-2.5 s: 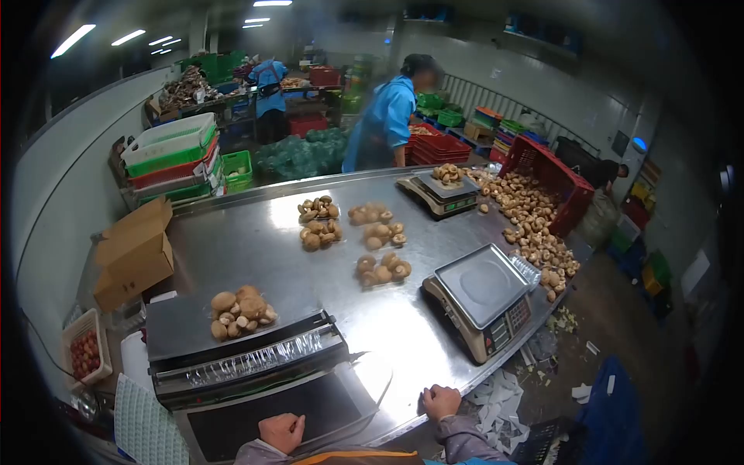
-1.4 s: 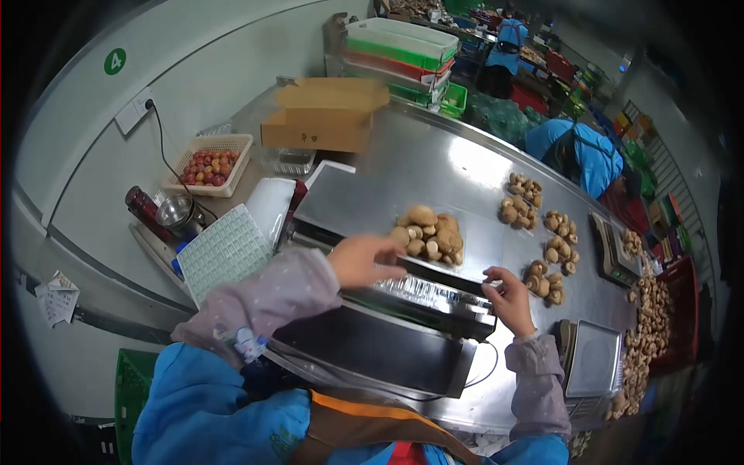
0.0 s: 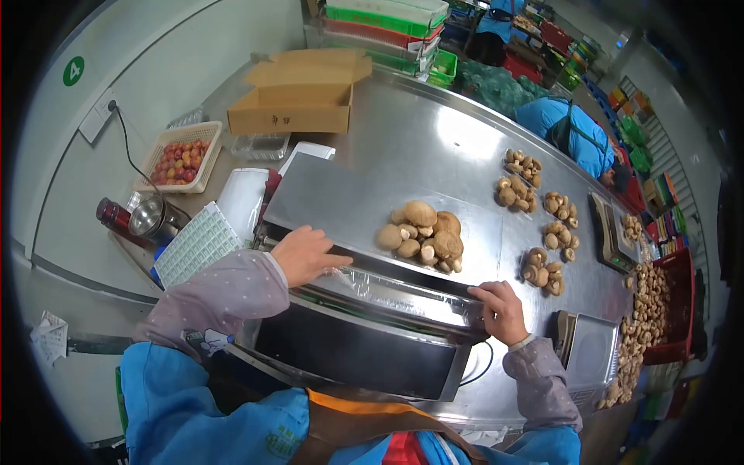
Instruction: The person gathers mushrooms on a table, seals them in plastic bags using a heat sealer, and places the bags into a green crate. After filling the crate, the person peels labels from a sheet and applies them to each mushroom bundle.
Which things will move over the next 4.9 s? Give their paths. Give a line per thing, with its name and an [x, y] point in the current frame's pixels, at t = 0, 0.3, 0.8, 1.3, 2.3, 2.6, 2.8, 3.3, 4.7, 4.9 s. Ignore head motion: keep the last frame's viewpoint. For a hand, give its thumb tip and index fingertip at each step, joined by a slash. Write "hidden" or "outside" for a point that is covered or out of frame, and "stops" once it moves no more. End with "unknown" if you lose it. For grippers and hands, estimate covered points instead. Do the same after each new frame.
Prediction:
clear tray of brown mushrooms: [421, 236] [421, 236] [421, 236] [420, 266] [371, 365] [359, 345] [364, 394] outside outside [166, 442]
clear plastic wrapping film: [401, 295] [396, 293] [433, 200] [418, 269] [388, 285] stops
left hand: [330, 274]/[349, 264] [327, 270]/[344, 262] [378, 147]/[381, 153] [385, 223]/[372, 259] [301, 313]/[298, 320] [321, 295]/[323, 298] [345, 340]/[352, 337] [429, 442]/[447, 422] outside/[171, 463] [172, 441]/[170, 440]
right hand: [485, 305]/[474, 293] [466, 310]/[462, 300] [514, 195]/[509, 190] [461, 240]/[445, 264] [438, 356]/[432, 365] [404, 343]/[409, 340] [390, 431]/[387, 425] outside/[476, 429] outside outside

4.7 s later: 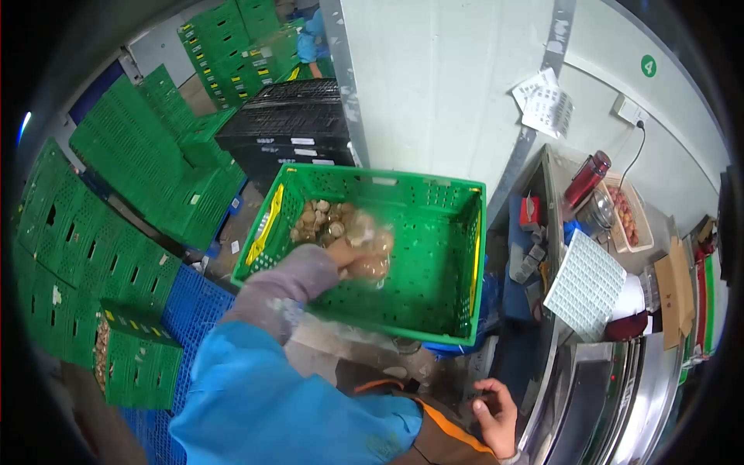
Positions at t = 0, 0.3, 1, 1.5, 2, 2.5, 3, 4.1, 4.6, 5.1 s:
clear tray of brown mushrooms: [366, 246] [375, 225] hidden hidden hidden hidden hidden hidden hidden hidden
left hand: [377, 251]/[375, 245] [384, 239]/[369, 228] [430, 222]/[428, 200] outside outside outside outside stops
right hand: [478, 401]/[484, 385] [463, 394]/[467, 384] [462, 438]/[468, 432] outside unknown

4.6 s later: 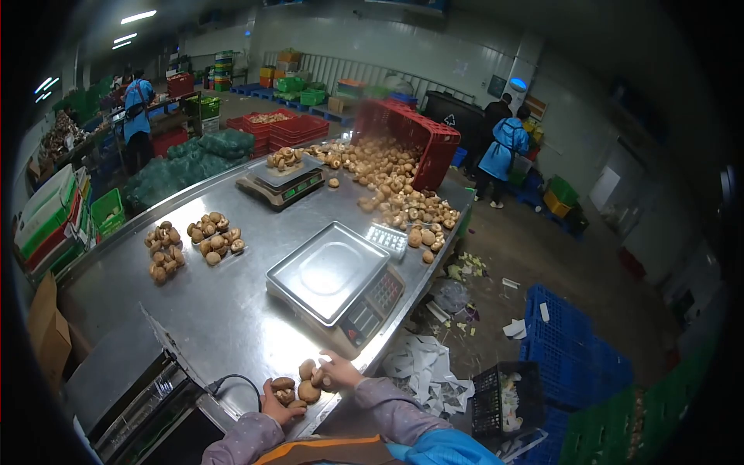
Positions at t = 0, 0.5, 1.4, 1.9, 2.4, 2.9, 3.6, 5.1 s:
clear tray of large brown mushrooms: [299, 386] [299, 386] [298, 388] [189, 362] [112, 369] [115, 371] [116, 373] [106, 379]
left hand: [305, 412]/[267, 382] [304, 412]/[268, 383] [304, 409]/[272, 382] [183, 397]/[145, 355] [101, 396]/[85, 360] [96, 373]/[93, 355] [102, 381]/[88, 360] [117, 425]/[102, 401]
right hand: [317, 360]/[319, 353] [315, 365]/[315, 359] [313, 366]/[311, 360] [196, 335]/[194, 328] [107, 348]/[115, 342] [105, 351]/[101, 341] [105, 349]/[105, 341] [98, 362]/[97, 355]

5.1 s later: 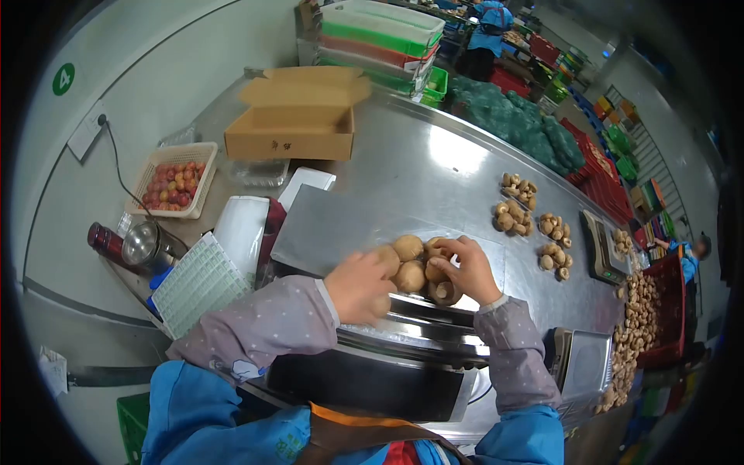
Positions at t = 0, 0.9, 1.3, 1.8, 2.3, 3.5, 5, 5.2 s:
clear tray of large brown mushrooms: [415, 270] [432, 270] [428, 269] [424, 269] [422, 270] [410, 273] [377, 385] [375, 414]
clear plastic wrapping film: [395, 330] [395, 330] [395, 330] [395, 330] [395, 330] [415, 260] [401, 320] [401, 320]
left hand: [375, 321]/[393, 290] [433, 276]/[442, 248] [427, 279]/[440, 248] [416, 277]/[420, 235] [408, 275]/[414, 231] [381, 231]/[373, 229] [332, 345]/[325, 348] [359, 383]/[364, 374]
right hand: [437, 258]/[438, 248] [452, 292]/[466, 271] [440, 287]/[450, 261] [444, 286]/[446, 249] [451, 284]/[458, 254] [447, 244]/[447, 246] [427, 364]/[434, 372] [407, 387]/[405, 391]

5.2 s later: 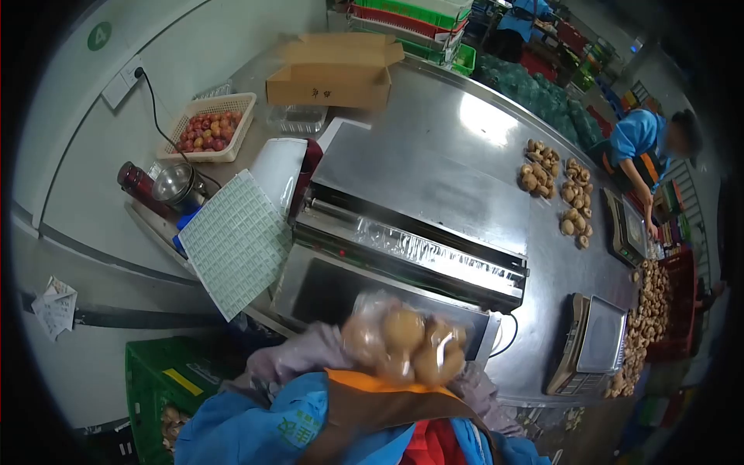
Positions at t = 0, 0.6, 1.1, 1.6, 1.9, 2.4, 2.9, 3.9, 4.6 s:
clear tray of large brown mushrooms: [403, 342] [384, 424] [172, 435] [182, 390] [179, 401] stops
clear tray of brown mushrooms: [575, 227] [575, 227] [575, 227] [575, 227] [575, 227] [575, 227] [576, 225] [531, 365] [530, 368]
left hand: [388, 309]/[393, 301] [407, 402]/[412, 385] outside outside outside [430, 397]/[431, 397] [488, 333]/[484, 338] [522, 359]/[530, 345] [530, 372]/[526, 335]
right hand: [436, 316]/[435, 318] [401, 458]/[345, 424] [167, 423]/[168, 416] [181, 390]/[187, 371] [166, 438]/[163, 433] [555, 299]/[556, 289] [582, 217]/[583, 214] [553, 365]/[560, 356] [552, 373]/[558, 366]

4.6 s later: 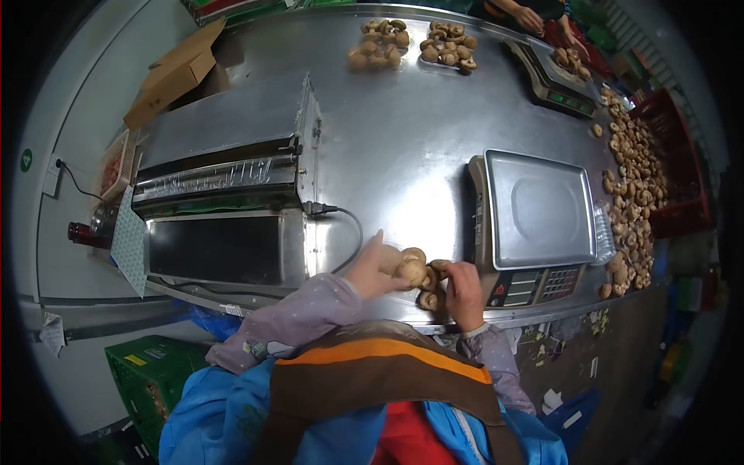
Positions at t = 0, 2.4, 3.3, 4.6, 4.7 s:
clear tray of brown mushrooms: [414, 277] outside outside [201, 442] [186, 413]
left hand: [403, 282]/[383, 232] outside outside/[224, 463] [226, 425]/[198, 409] [209, 395]/[183, 375]
right hand: [451, 279]/[449, 267] [256, 445]/[231, 439] [261, 445]/[233, 433] [248, 436]/[231, 405] [238, 410]/[222, 373]

